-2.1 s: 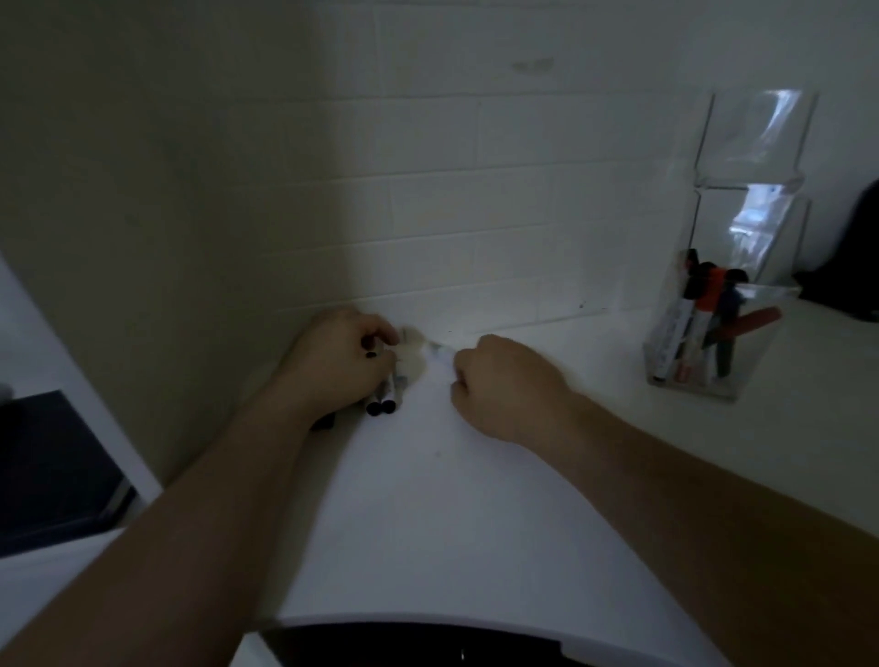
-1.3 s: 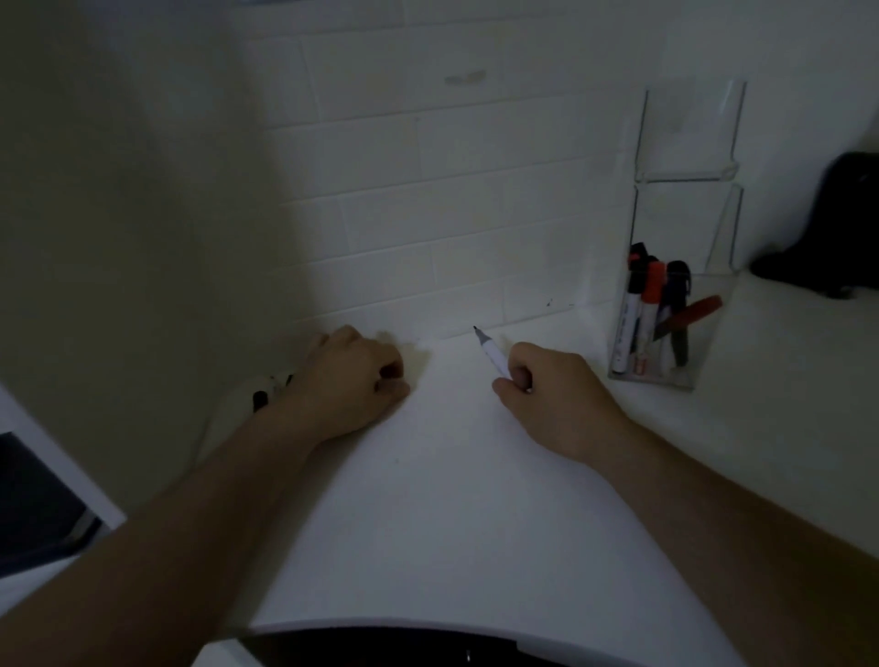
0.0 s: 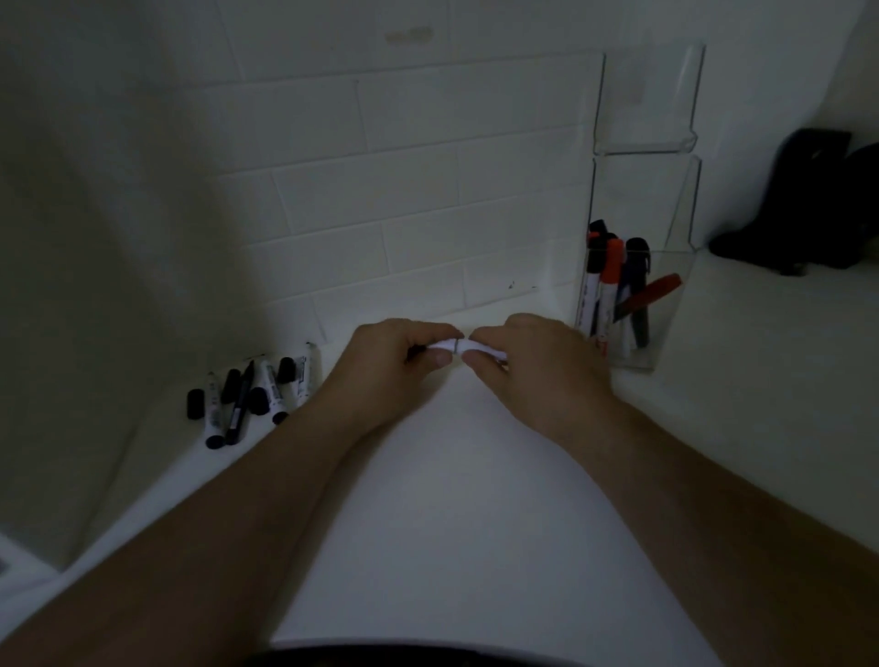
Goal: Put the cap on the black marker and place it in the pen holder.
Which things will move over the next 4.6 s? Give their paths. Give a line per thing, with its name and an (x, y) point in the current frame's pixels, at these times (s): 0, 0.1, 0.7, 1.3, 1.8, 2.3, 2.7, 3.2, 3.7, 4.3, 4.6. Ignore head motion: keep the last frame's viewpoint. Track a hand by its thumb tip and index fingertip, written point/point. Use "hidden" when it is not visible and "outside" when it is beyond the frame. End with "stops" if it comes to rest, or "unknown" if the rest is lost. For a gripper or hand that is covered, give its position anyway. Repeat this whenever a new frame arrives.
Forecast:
white marker with light blue end: (483, 351) (482, 351) (480, 349) (669, 73) (649, 249) (656, 259) stops
translucent white marker cap: (441, 345) (442, 344) (453, 348) (639, 167) hidden hidden hidden hidden hidden hidden hidden
white-barreled black marker: (302, 378) (302, 378) (302, 378) (302, 378) (302, 378) (303, 384) (304, 388) (411, 364) (436, 336) (440, 321) (434, 343)
black marker cap: (286, 370) (286, 370) (286, 370) (286, 370) (286, 370) (286, 370) (286, 370) hidden hidden (368, 351) (346, 333)
left hand: (447, 351)/(463, 331) (440, 352)/(458, 329) (448, 353)/(464, 350) (510, 376)/(503, 393) (515, 401)/(522, 405) (390, 311)/(402, 328) (249, 293)/(275, 274) (280, 343)/(292, 335) (344, 369)/(347, 344) (369, 375)/(377, 350) (364, 351)/(354, 334)
right hand: (471, 343)/(480, 363) (470, 341)/(477, 357) (462, 343)/(478, 358) (658, 81)/(661, 68) (680, 242)/(656, 221) (498, 324)/(467, 303) (292, 402)/(299, 395) (401, 381)/(427, 377) (426, 352)/(446, 346) (438, 339)/(431, 309) (421, 340)/(409, 326)

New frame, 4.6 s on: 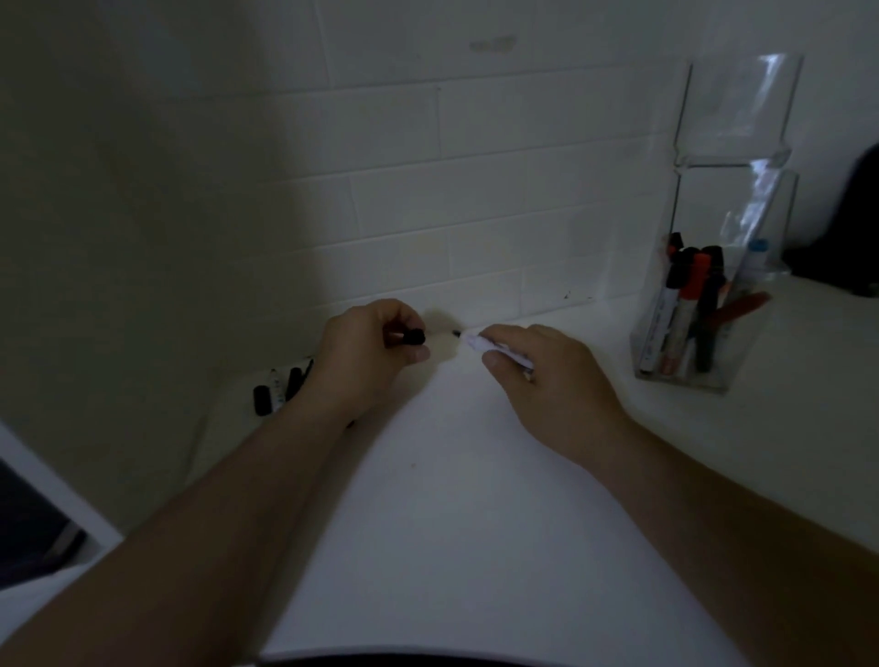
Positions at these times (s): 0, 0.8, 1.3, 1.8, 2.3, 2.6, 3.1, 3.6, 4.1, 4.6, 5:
white-barreled black marker: (497, 351) (486, 362) (486, 368) (518, 311) (735, 221) (728, 251) (736, 283) hidden hidden hidden hidden
black marker cap: (409, 337) (448, 360) (463, 364) (492, 292) (749, 155) (740, 196) (750, 239) (683, 264) hidden hidden hidden
white-barreled black marker: (330, 396) (330, 396) (330, 396) (330, 396) (330, 396) (330, 396) (330, 396) (330, 396) (325, 406) (475, 351) (499, 332)
black marker cap: (321, 401) (321, 401) (321, 401) (321, 401) (321, 401) (321, 401) (321, 401) (321, 401) (321, 401) (358, 368) (388, 341)
left hand: (427, 356)/(420, 339) (464, 366)/(468, 358) (458, 367)/(469, 366) (466, 321)/(490, 289) (533, 391)/(548, 382) (542, 416)/(539, 419) (543, 418)/(538, 427) (531, 407)/(548, 391) (297, 333)/(321, 324) (317, 405)/(343, 381) (394, 352)/(408, 340)
right hand: (490, 348)/(476, 333) (480, 358)/(482, 362) (485, 367)/(479, 373) (512, 302)/(490, 288) (738, 180)/(739, 150) (729, 219)/(746, 179) (749, 235)/(771, 222) (699, 282)/(679, 252) (333, 436)/(323, 416) (480, 369)/(496, 367) (510, 348)/(509, 320)

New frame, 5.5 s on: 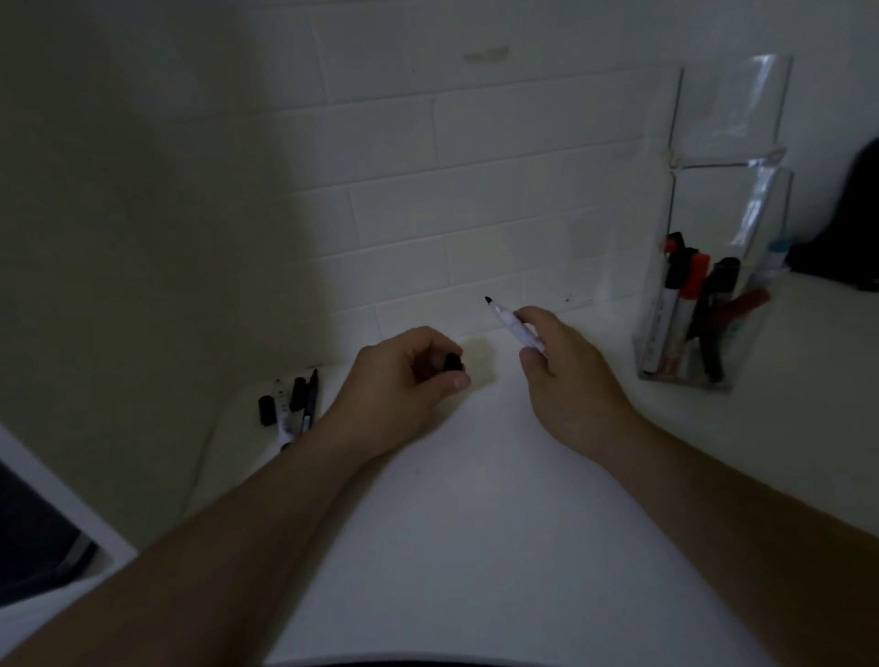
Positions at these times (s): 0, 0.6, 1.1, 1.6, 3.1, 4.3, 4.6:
white-barreled black marker: (518, 327) (507, 348) (502, 364) (497, 375) (718, 305) hidden hidden
black marker cap: (449, 362) (438, 350) (441, 357) (461, 373) (725, 265) hidden hidden
left hand: (467, 377)/(459, 360) (450, 357)/(432, 343) (456, 366)/(456, 346) (457, 369)/(466, 377) (522, 439)/(530, 436) (250, 380)/(274, 326) (254, 401)/(274, 365)
right hand: (529, 349)/(512, 323) (502, 344)/(495, 341) (492, 359)/(495, 372) (485, 368)/(490, 376) (757, 257)/(717, 242) (342, 418)/(314, 407) (316, 414)/(313, 413)

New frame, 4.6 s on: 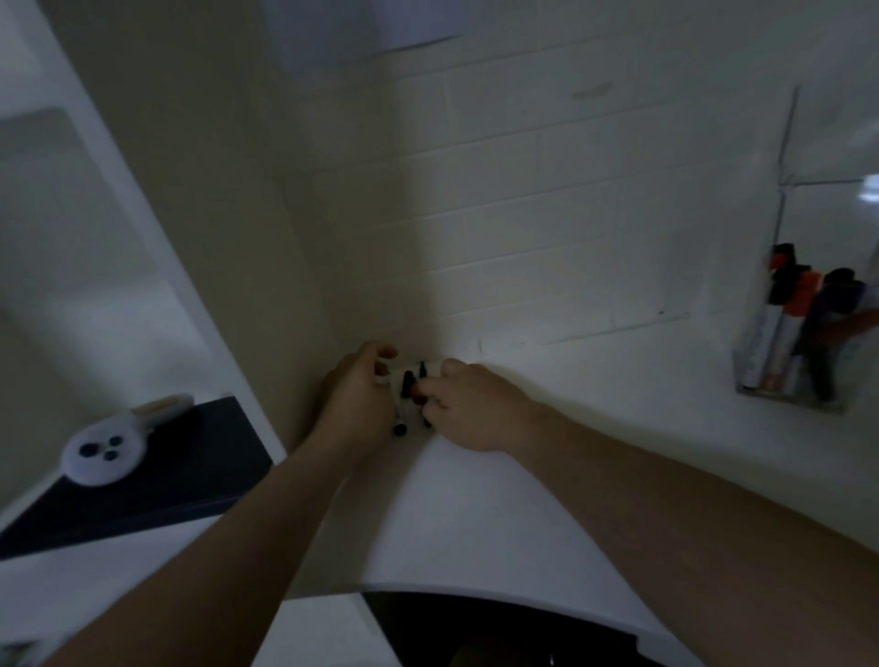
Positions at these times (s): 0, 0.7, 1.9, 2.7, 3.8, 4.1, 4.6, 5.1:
slim all-black marker: (424, 392) (579, 345) (600, 370) (600, 364) (846, 269) hidden hidden hidden
slim black marker cap: (408, 384) (442, 371) (560, 367) (569, 362) (846, 231) hidden hidden hidden
left hand: (378, 387)/(395, 359) (448, 374)/(450, 357) (577, 376)/(586, 360) (585, 371)/(592, 358) (689, 430)/(695, 436) (680, 424)/(680, 434) (603, 382)/(604, 379) (538, 376)/(538, 374)
right hand: (427, 401)/(422, 400) (584, 365)/(592, 355) (595, 365)/(589, 366) (592, 358)/(586, 354) (870, 241)/(856, 214) outside (620, 354)/(601, 340) (596, 393)/(581, 380)

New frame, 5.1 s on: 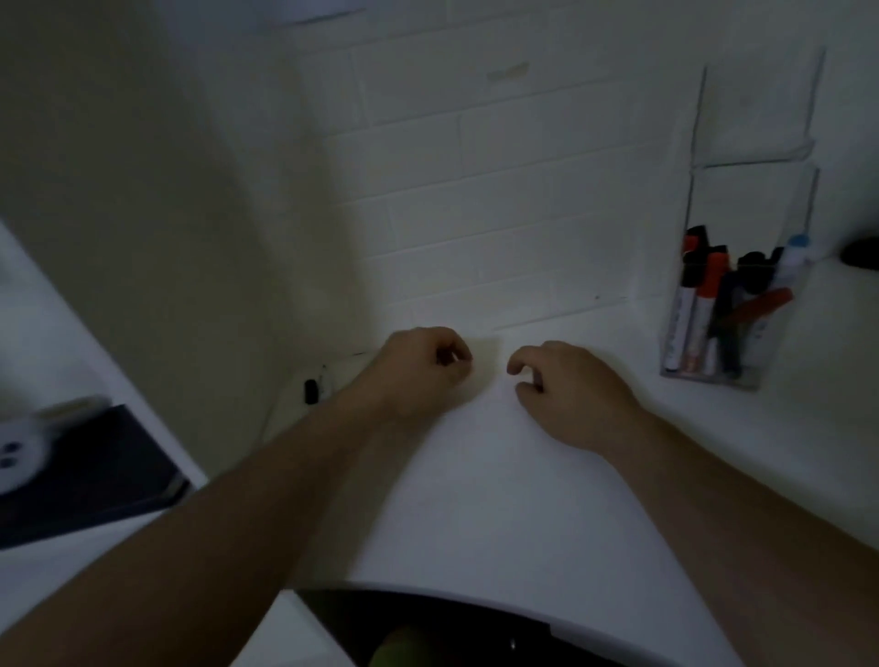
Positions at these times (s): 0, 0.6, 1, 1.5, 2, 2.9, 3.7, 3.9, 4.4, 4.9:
white-barreled black marker: (327, 385) (428, 388) (496, 389) (526, 368) (572, 337) (548, 349) (558, 360) (560, 359) (559, 308) (764, 209)
black marker cap: (312, 392) (372, 363) (412, 343) (464, 318) (484, 322) (502, 342) (531, 352) (533, 347) (538, 288) (779, 152)
left hand: (465, 364)/(466, 362) (366, 382)/(363, 370) (487, 360)/(504, 351) (467, 334)/(478, 329) (480, 329)/(484, 317) (502, 351)/(511, 333) (521, 354)/(520, 360) (525, 349)/(523, 357) (538, 332)/(533, 314) (572, 380)/(574, 358)
right hand: (523, 379)/(509, 367) (529, 382)/(513, 373) (543, 363)/(529, 357) (545, 364)/(521, 344) (583, 344)/(586, 344) (550, 351)/(537, 336) (545, 354)/(552, 370) (545, 354)/(535, 347) (549, 305)/(541, 299) (770, 181)/(783, 116)

